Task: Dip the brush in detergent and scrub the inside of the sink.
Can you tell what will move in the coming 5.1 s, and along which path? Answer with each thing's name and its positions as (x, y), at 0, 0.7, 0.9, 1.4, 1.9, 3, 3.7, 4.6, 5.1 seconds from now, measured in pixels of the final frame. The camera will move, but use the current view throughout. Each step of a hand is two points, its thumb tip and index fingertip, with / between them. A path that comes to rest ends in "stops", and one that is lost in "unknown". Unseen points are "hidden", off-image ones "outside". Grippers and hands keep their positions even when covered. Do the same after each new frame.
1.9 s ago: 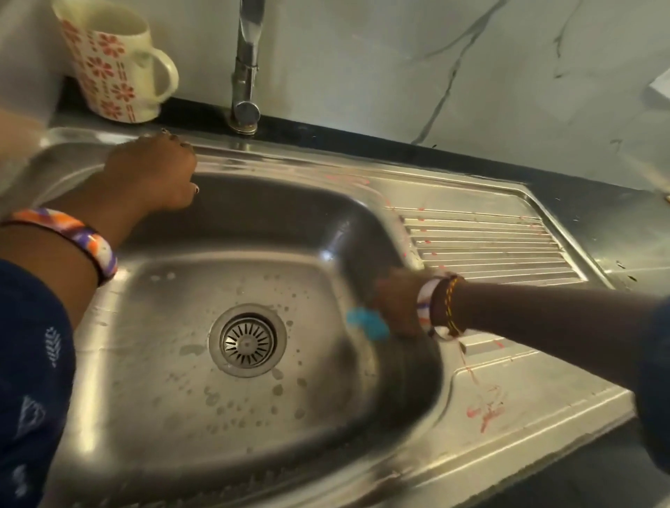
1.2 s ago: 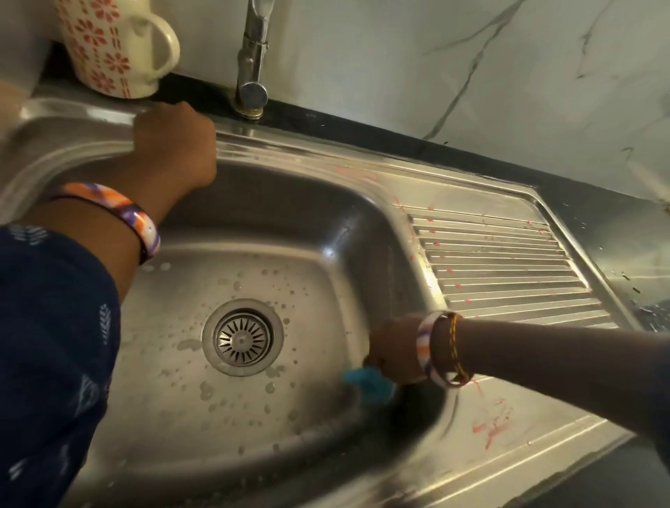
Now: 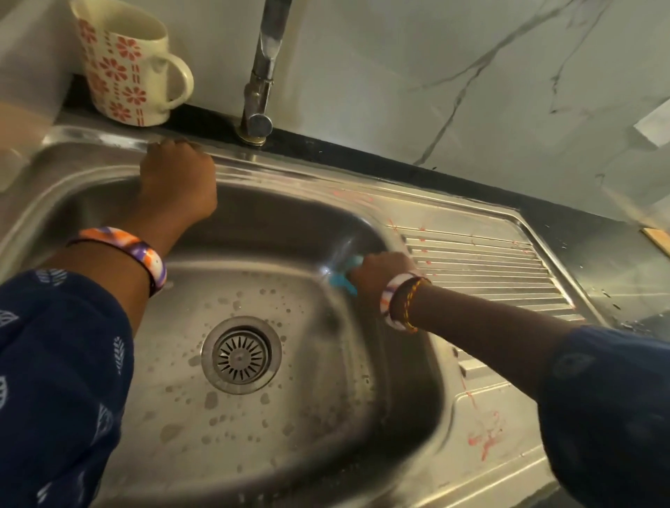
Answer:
blue scrub brush: (344, 277) (335, 283) (336, 278) (299, 238) (221, 224) (268, 230) (323, 261) (125, 214) outside
left hand: (197, 183)/(182, 151) (194, 187)/(182, 147) (199, 186)/(188, 140) (180, 186)/(195, 135) (161, 179)/(201, 127) (76, 189)/(60, 137) (75, 196)/(68, 142) outside outside
right hand: (359, 301)/(350, 290) (336, 276)/(331, 266) (334, 269)/(328, 262) (311, 249)/(317, 238) (234, 251)/(218, 240) (296, 243)/(282, 249) (322, 264)/(317, 252) (142, 238)/(111, 172) outside

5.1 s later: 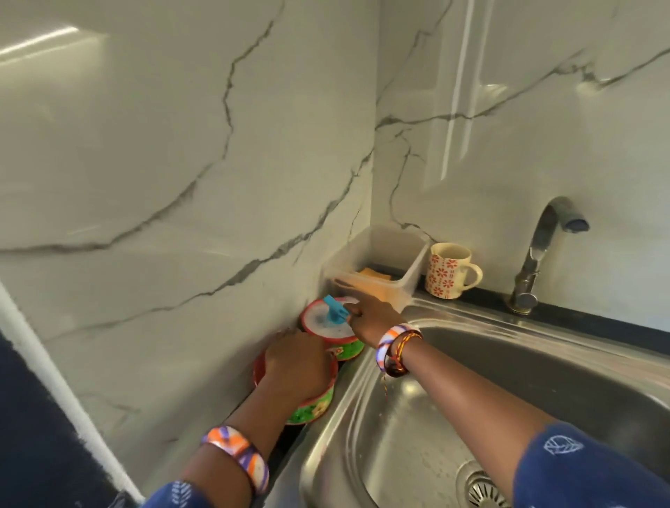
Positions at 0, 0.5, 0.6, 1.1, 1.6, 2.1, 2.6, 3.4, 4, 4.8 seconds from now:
blue scrub brush: (337, 310) (334, 255) (339, 298) (561, 316) (537, 322) (518, 326) (653, 368) (562, 339) (425, 297) (432, 299)
left hand: (329, 347)/(309, 343) (324, 344)/(305, 342) (325, 346)/(309, 341) (460, 361)/(452, 315) (392, 353)/(395, 343) (396, 351)/(401, 329) stops
right hand: (350, 309)/(337, 288) (355, 258)/(343, 249) (357, 288)/(346, 278) (598, 337)/(584, 316) unknown

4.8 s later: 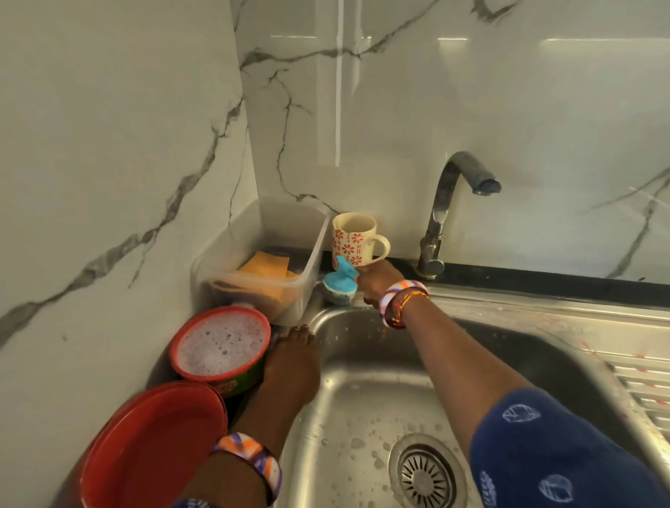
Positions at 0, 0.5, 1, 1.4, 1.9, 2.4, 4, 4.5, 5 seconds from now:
blue scrub brush: (341, 282) (390, 289) (400, 294) (372, 287) (458, 299) (381, 290) (558, 310) (597, 316) (497, 298)
right hand: (350, 277)/(352, 271) (419, 293)/(407, 286) (415, 299)/(410, 290) (388, 291)/(379, 284) (463, 304)/(455, 298) (398, 292)/(386, 283) (584, 313)/(576, 304) (630, 325)/(620, 317) (514, 295)/(508, 291)

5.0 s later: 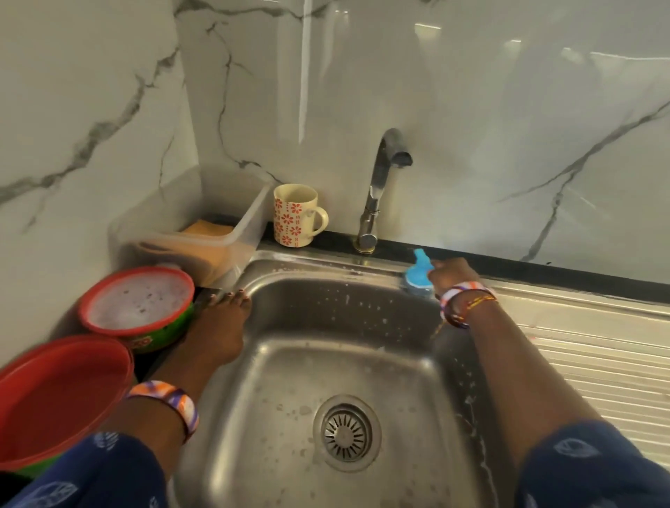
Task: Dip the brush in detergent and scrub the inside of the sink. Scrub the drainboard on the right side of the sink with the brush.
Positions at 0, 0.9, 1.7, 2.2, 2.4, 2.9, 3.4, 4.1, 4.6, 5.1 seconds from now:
blue scrub brush: (421, 272) (137, 271) (111, 279) (459, 245) (592, 286) (518, 312) outside (622, 312) (503, 294) (659, 317)
left hand: (236, 320)/(253, 281) (123, 332)/(110, 336) (118, 336)/(115, 326) (389, 361)/(370, 334) (474, 369)/(452, 339) (480, 341)/(468, 319) (487, 338)/(478, 336) (478, 335)/(475, 312) (482, 337)/(479, 329) (484, 336)/(483, 326)
right hand: (434, 270)/(431, 267) (167, 266)/(151, 246) (132, 272)/(124, 251) (484, 257)/(480, 264) (606, 293)/(612, 300) (552, 317)/(537, 309) outside (651, 320)/(644, 316) (522, 299)/(511, 292) outside

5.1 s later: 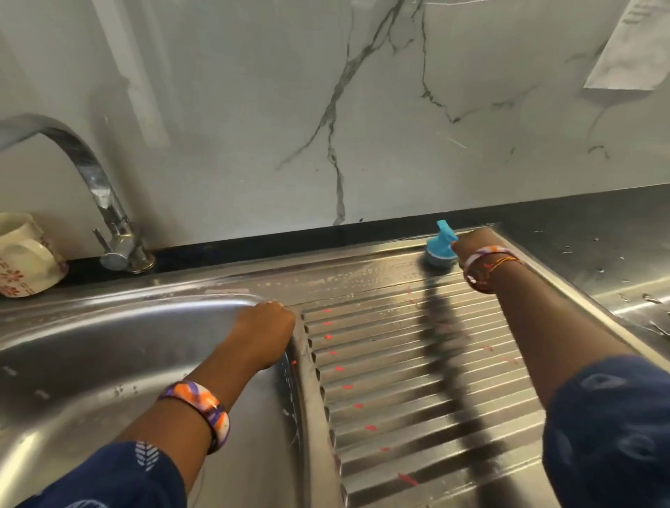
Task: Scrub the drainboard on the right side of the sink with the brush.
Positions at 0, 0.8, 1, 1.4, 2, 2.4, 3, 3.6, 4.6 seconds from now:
blue scrub brush: (442, 247) (453, 247) (346, 258) (354, 257) (277, 266) (436, 245) (207, 281) (499, 237) (458, 265)
left hand: (276, 327)/(281, 314) (272, 326)/(279, 307) (272, 329)/(278, 315) (271, 330)/(280, 314) (282, 325)/(284, 312) (267, 327)/(282, 301) (227, 345)/(214, 291) (331, 298)/(322, 293) (324, 297)/(315, 290)
right hand: (448, 244)/(453, 245) (457, 243)/(462, 246) (352, 262)/(350, 263) (382, 257)/(378, 260) (288, 268)/(287, 259) (456, 245)/(461, 247) (231, 278)/(231, 259) (516, 230)/(518, 233) (463, 247)/(470, 251)

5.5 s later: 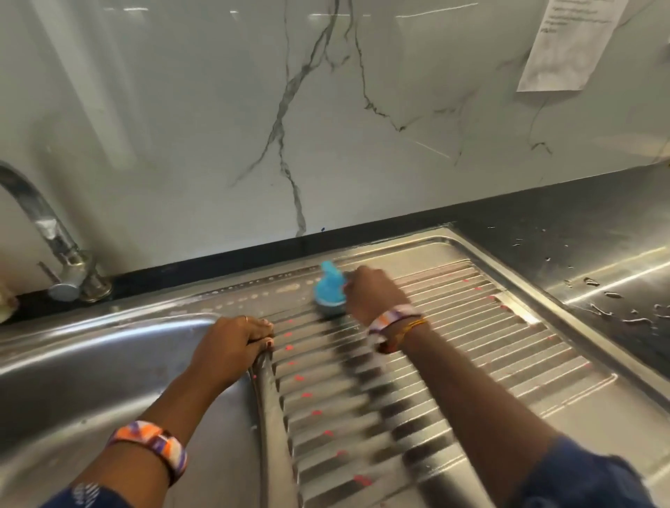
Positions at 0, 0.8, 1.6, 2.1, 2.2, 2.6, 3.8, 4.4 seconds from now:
blue scrub brush: (332, 289) (408, 276) (483, 263) (259, 329) (305, 298) (255, 397) outside outside
left hand: (272, 335)/(274, 322) (247, 349)/(260, 356) (265, 424)/(267, 417) (278, 434)/(278, 426) (279, 437)/(277, 427) (268, 507)/(266, 471) outside outside
right hand: (344, 282)/(345, 279) (410, 271)/(423, 270) (497, 262)/(508, 258) (292, 314)/(286, 308) (325, 287)/(323, 285) (270, 375)/(261, 358) outside outside

